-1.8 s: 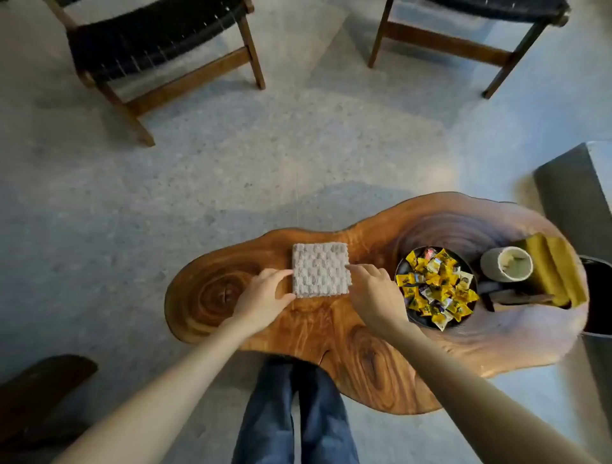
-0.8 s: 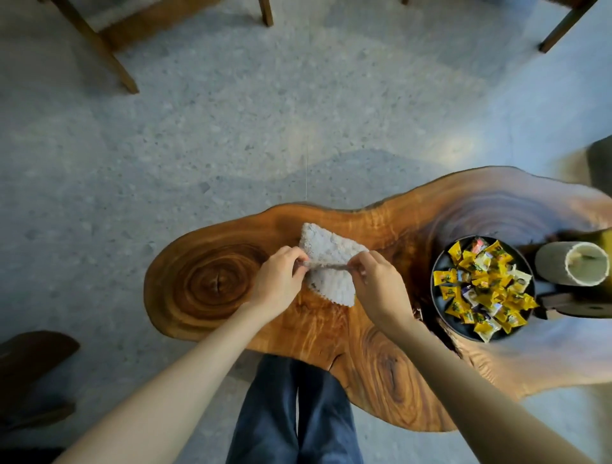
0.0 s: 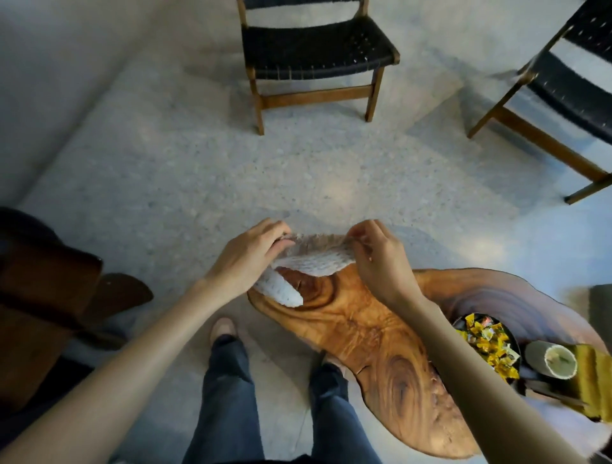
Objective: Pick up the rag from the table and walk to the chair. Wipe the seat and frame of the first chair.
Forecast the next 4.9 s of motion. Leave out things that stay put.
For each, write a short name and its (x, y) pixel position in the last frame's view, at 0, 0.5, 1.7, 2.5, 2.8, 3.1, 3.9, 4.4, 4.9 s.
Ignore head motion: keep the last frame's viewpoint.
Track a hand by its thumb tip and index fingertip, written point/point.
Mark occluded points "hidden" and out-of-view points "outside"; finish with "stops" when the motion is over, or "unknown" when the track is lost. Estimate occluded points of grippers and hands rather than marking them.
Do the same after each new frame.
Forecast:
light grey textured rag: (311, 260) (171, 185) (267, 6) (289, 20) (293, 44) (294, 57) (294, 59) (286, 52) (273, 55)
left hand: (290, 240)/(285, 237) (128, 166)/(130, 167) outside (269, 26)/(270, 29) (274, 36)/(273, 36) (277, 38)/(277, 38) (277, 44)/(275, 44) (263, 43)/(264, 36) (252, 49)/(249, 43)
right hand: (355, 239)/(348, 235) (235, 166)/(229, 163) outside (319, 33)/(319, 32) (318, 36)/(316, 36) (318, 42)/(317, 43) (316, 51)/(324, 45) (289, 28)/(292, 19) (266, 55)/(266, 46)

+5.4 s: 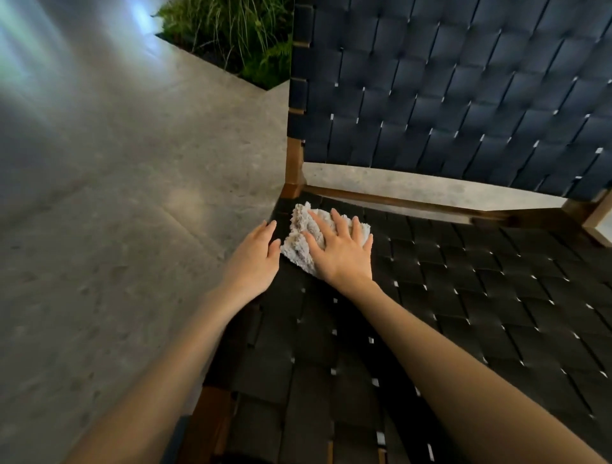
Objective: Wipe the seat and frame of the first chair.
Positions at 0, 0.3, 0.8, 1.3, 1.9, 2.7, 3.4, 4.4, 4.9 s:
light grey textured rag: (316, 237) (306, 200) (295, 210) (261, 308) (326, 403) (337, 218) (355, 226) (409, 428) (414, 334)
left hand: (279, 237)/(273, 215) (279, 224)/(272, 205) (262, 254)/(259, 235) (225, 313)/(229, 279) (269, 322)/(283, 283) (311, 245)/(307, 218) (320, 242)/(320, 221) (337, 313)/(331, 281) (366, 304)/(363, 273)
right hand: (307, 233)/(315, 208) (294, 193)/(301, 175) (288, 210)/(290, 193) (257, 317)/(248, 284) (312, 437)/(305, 368) (324, 218)/(331, 200) (349, 231)/(350, 213) (402, 455)/(397, 400) (395, 338)/(403, 300)

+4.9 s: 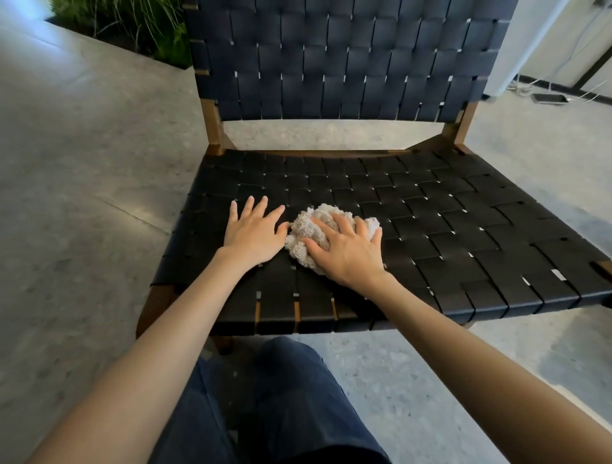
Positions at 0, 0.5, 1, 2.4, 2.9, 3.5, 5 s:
light grey textured rag: (323, 234) (310, 169) (328, 163) (309, 280) (173, 252) (321, 239) (341, 197)
left hand: (285, 221)/(282, 201) (287, 189)/(279, 169) (294, 184)/(289, 168) (235, 244)/(238, 225) (135, 276)/(142, 257) (225, 247)/(222, 223) (261, 208)/(256, 189)
right hand: (306, 237)/(314, 214) (297, 169)/(303, 154) (321, 161)/(325, 149) (298, 283)/(295, 258) (146, 259)/(148, 239) (317, 244)/(318, 226) (333, 200)/(336, 183)

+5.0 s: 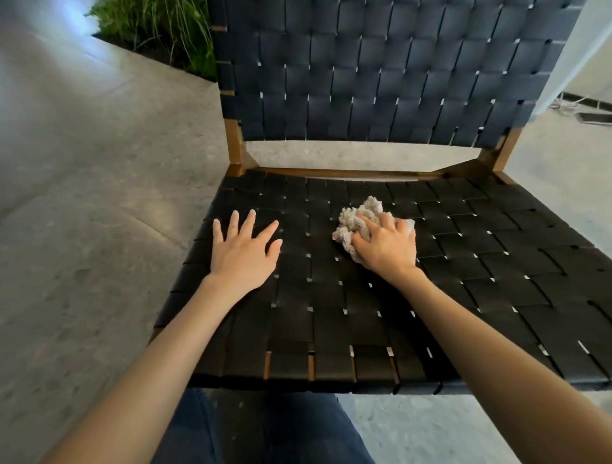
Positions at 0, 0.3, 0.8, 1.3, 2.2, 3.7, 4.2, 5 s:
light grey textured rag: (364, 227) (336, 207) (244, 182) (317, 185) (421, 291) (413, 187) (444, 238) (529, 287)
left hand: (278, 238)/(274, 215) (278, 228)/(272, 205) (270, 221)/(237, 191) (308, 223)/(289, 197) (375, 282)/(361, 249) (408, 233)/(400, 210) (408, 239)/(402, 216) (449, 270)/(440, 242)
right hand: (356, 231)/(360, 211) (326, 209)/(330, 193) (234, 178)/(241, 169) (315, 184)/(320, 170) (415, 296)/(407, 270) (410, 183)/(417, 170) (442, 240)/(435, 220) (518, 284)/(518, 258)

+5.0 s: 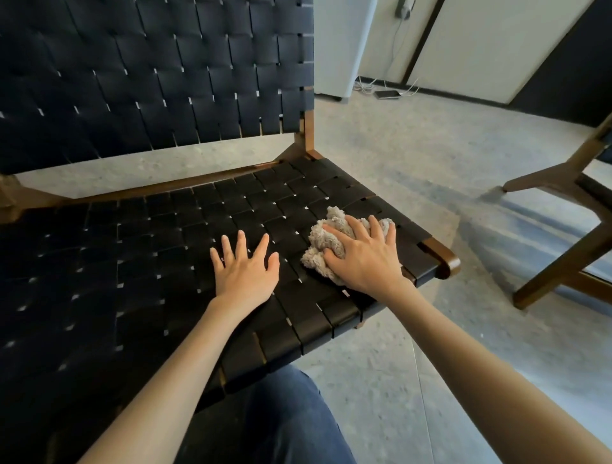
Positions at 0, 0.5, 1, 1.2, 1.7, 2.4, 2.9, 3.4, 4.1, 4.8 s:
light grey textured rag: (335, 243) (284, 182) (292, 165) (305, 175) (386, 224) (357, 254) (276, 275) (341, 215) (327, 202) (254, 198)
left hand: (273, 252)/(263, 228) (277, 217)/(264, 195) (277, 203)/(269, 184) (279, 210)/(273, 191) (271, 249)/(269, 229) (224, 277)/(220, 253) (225, 278)/(220, 253) (223, 275)/(219, 251) (217, 252)/(208, 230) (208, 218)/(197, 200)
right hand: (324, 244)/(324, 222) (277, 182)/(279, 166) (290, 162)/(294, 155) (303, 178)/(305, 172) (387, 230)/(384, 212) (346, 260)/(348, 252) (261, 271)/(265, 260) (330, 219)/(334, 204) (314, 213)/(316, 193) (241, 204)/(237, 188)

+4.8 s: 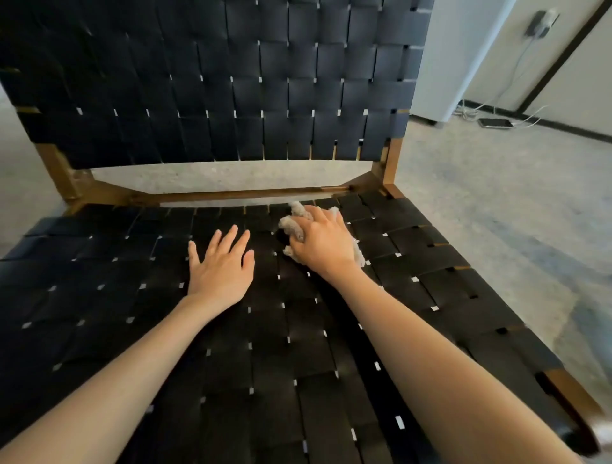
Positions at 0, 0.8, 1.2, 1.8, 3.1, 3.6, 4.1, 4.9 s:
light grey textured rag: (308, 233) (292, 210) (365, 204) (383, 293) (219, 377) outside outside outside
left hand: (250, 249)/(245, 224) (253, 244)/(248, 219) (253, 243)/(247, 219) (269, 306)/(271, 274) outside/(114, 402) outside outside outside
right hand: (291, 238)/(292, 217) (269, 202)/(271, 195) (350, 204)/(358, 193) (359, 292)/(357, 271) (186, 380)/(190, 338) outside outside outside

